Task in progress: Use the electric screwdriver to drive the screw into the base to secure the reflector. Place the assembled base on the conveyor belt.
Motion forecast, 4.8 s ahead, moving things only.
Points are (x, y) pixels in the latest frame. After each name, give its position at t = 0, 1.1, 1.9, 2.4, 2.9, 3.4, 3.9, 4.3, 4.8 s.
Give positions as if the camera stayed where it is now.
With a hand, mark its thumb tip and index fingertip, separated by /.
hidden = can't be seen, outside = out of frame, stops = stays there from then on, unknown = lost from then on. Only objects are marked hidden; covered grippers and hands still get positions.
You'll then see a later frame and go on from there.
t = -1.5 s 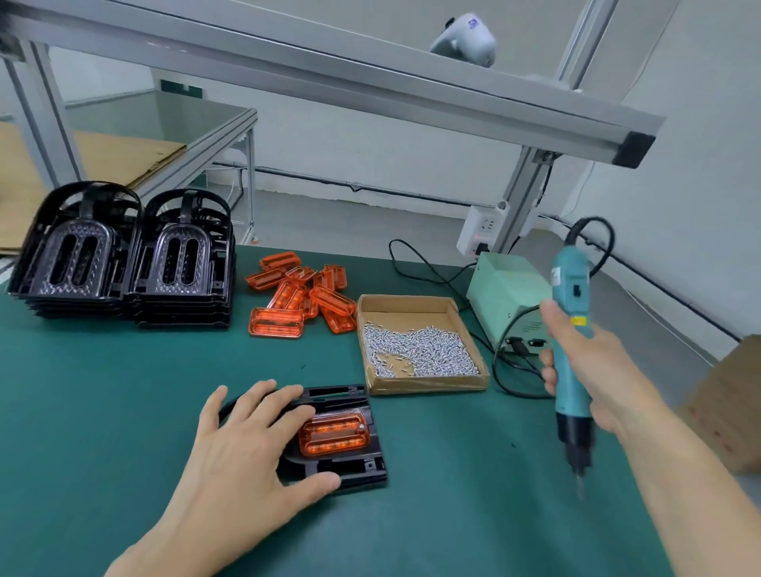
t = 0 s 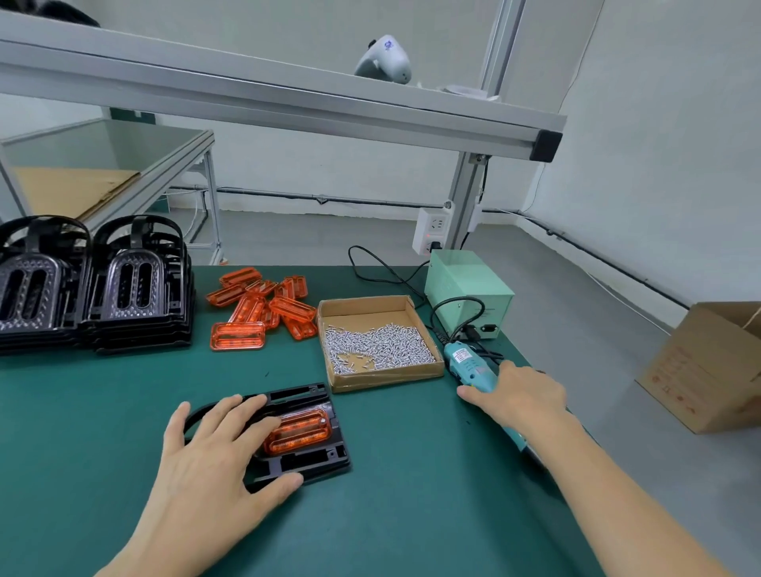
black base with orange reflector: (274, 437) (266, 443) (245, 441) (289, 340) (199, 392) (62, 412) outside outside hidden
left hand: (295, 477)/(273, 441) (246, 483)/(227, 407) (231, 462)/(146, 426) (240, 443)/(166, 386) (190, 393)/(147, 359) (40, 417)/outside outside outside unknown
right hand: (459, 382)/(505, 377) (277, 399)/(264, 379) (238, 397)/(239, 356) (311, 352)/(298, 368) (236, 380)/(239, 367) (112, 387)/(121, 333) outside outside unknown

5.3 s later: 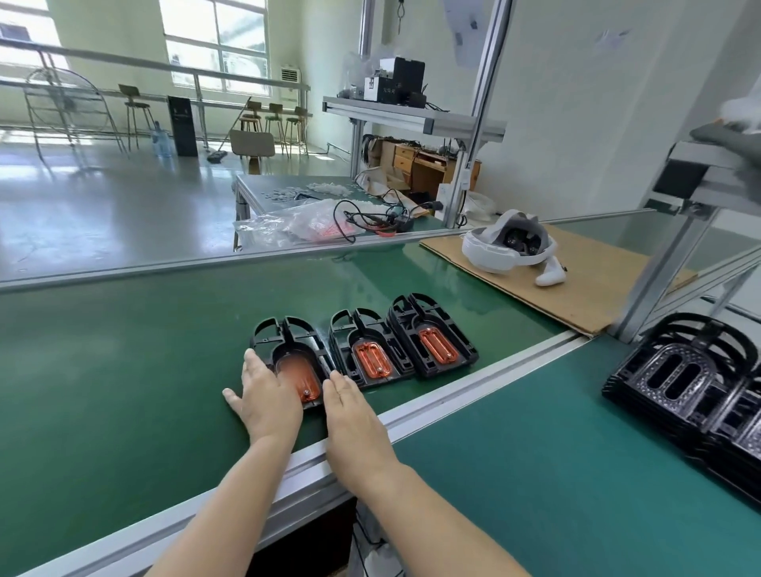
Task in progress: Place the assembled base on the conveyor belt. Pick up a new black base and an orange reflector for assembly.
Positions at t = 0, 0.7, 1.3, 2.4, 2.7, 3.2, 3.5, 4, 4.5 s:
black plastic base: (743, 426) (743, 426) (743, 426) (743, 426) outside outside outside outside outside
left hand: (275, 374)/(243, 353) (291, 360)/(264, 334) (523, 428)/(500, 377) outside outside outside outside outside outside
right hand: (347, 421)/(328, 366) (374, 415)/(389, 379) (562, 481)/(585, 440) outside outside outside outside outside outside

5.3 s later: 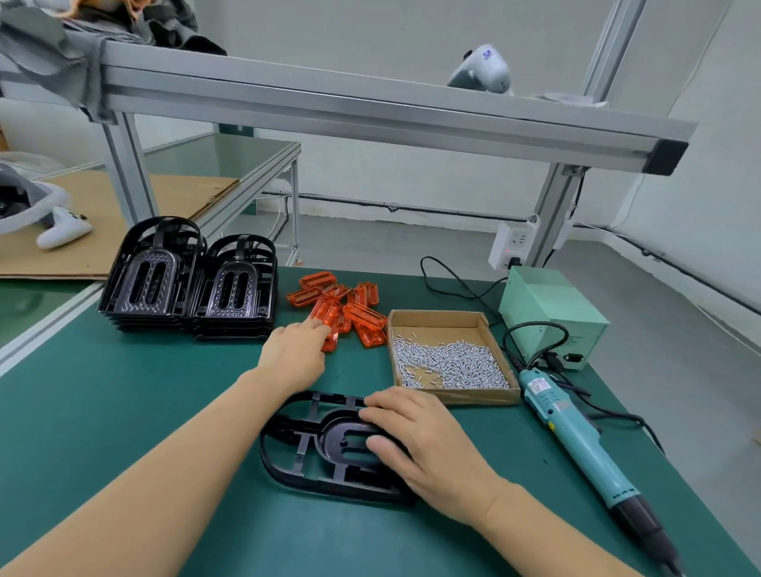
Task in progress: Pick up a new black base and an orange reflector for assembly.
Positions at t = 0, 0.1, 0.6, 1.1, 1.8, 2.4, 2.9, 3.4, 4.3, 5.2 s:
orange reflector: (319, 341) (319, 348) (313, 352) (362, 365) (386, 411) (376, 429) (378, 444) (379, 441) (371, 445) (374, 447)
left hand: (316, 348)/(327, 325) (311, 357)/(325, 339) (316, 362)/(309, 329) (358, 383)/(349, 321) (326, 413)/(339, 362) (318, 420)/(334, 392) (348, 433)/(362, 403) (356, 442)/(365, 401) (359, 436)/(365, 411) (432, 371)/(436, 369)
right hand: (368, 434)/(362, 411) (364, 446)/(351, 428) (370, 418)/(360, 412) (388, 372)/(389, 331) (396, 423)/(394, 380) (387, 447)/(386, 401) (387, 451)/(382, 412) (389, 455)/(383, 410) (424, 424)/(420, 389) (550, 418)/(565, 413)

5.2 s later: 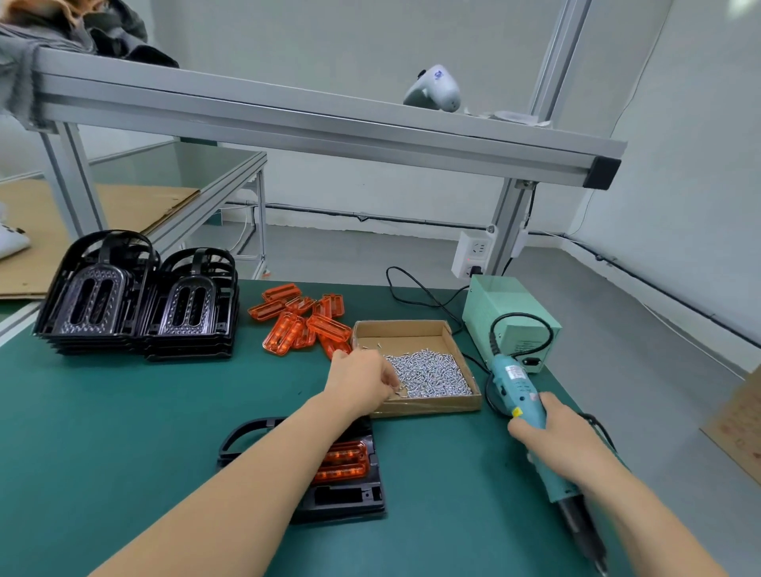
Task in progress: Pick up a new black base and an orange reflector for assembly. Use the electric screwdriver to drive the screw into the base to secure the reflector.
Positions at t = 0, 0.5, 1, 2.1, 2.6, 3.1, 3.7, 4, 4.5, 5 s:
teal electric screwdriver: (541, 446) (502, 371) (514, 348) (485, 334) (483, 338) (482, 342) (448, 338) (423, 344) (394, 343) (364, 340)
small silver screw: hidden hidden hidden (339, 401) (339, 406) (336, 405) (353, 438) (355, 450) (350, 457) (349, 459)
left hand: (396, 382)/(401, 379) (405, 379)/(405, 379) (401, 357)/(403, 366) (340, 415)/(349, 407) (335, 414)/(345, 407) (337, 412)/(343, 403) (352, 486)/(352, 449) (358, 514)/(371, 448) (356, 506)/(372, 450) (357, 504)/(372, 449)
right hand: (509, 422)/(523, 416) (462, 365)/(471, 344) (480, 333)/(502, 318) (481, 305)/(503, 296) (478, 307)/(499, 298) (473, 312)/(490, 305) (433, 324)/(451, 311) (405, 339)/(417, 324) (380, 344)/(389, 330) (356, 346)/(359, 329)

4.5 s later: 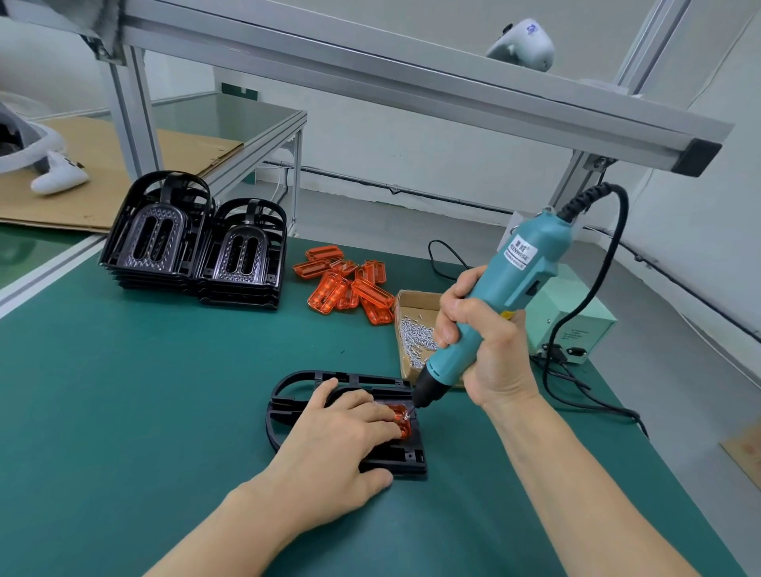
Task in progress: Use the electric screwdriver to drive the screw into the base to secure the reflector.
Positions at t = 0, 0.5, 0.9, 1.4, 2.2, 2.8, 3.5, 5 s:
teal electric screwdriver: (493, 305) (459, 299) (460, 299) (468, 305) (536, 307) (590, 326) (593, 333) (622, 315)
left hand: (399, 464)/(415, 415) (400, 463)/(416, 414) (400, 465)/(415, 417) (399, 464)/(414, 417) (413, 462)/(416, 422) (430, 341)/(432, 343) (423, 334)/(423, 338) (402, 382)/(408, 381)
right hand: (445, 311)/(459, 297) (419, 309)/(426, 293) (415, 299)/(426, 290) (418, 324)/(425, 307) (479, 302)/(497, 295) (531, 309)/(559, 308) (534, 315)/(560, 313) (573, 285)/(598, 281)

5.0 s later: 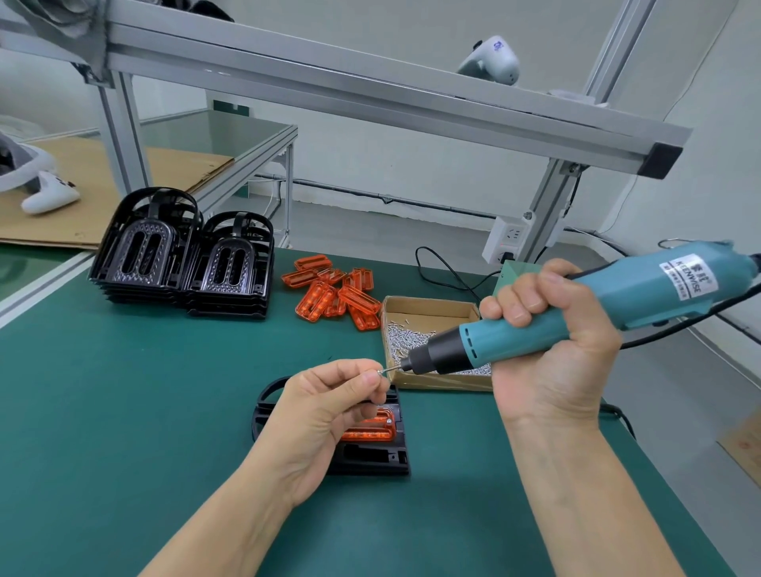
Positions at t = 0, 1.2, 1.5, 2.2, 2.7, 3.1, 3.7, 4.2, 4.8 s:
teal electric screwdriver: (577, 309) (447, 306) (416, 301) (361, 291) (362, 295) (367, 302) (414, 243) (605, 367) (560, 424)
small silver screw: (382, 372) (342, 412) (332, 415) (324, 419) (324, 419) (325, 422) hidden hidden hidden
left hand: (379, 382)/(385, 380) (350, 469)/(333, 373) (348, 468)/(338, 373) (348, 464)/(331, 367) stops
right hand: (532, 282)/(554, 278) (394, 305)/(411, 295) (368, 309)/(379, 299) (320, 314)/(321, 305) (314, 317)/(329, 315) (319, 328)/(321, 313) (357, 258)/(371, 246) (564, 320)/(578, 340) (517, 383)/(553, 401)

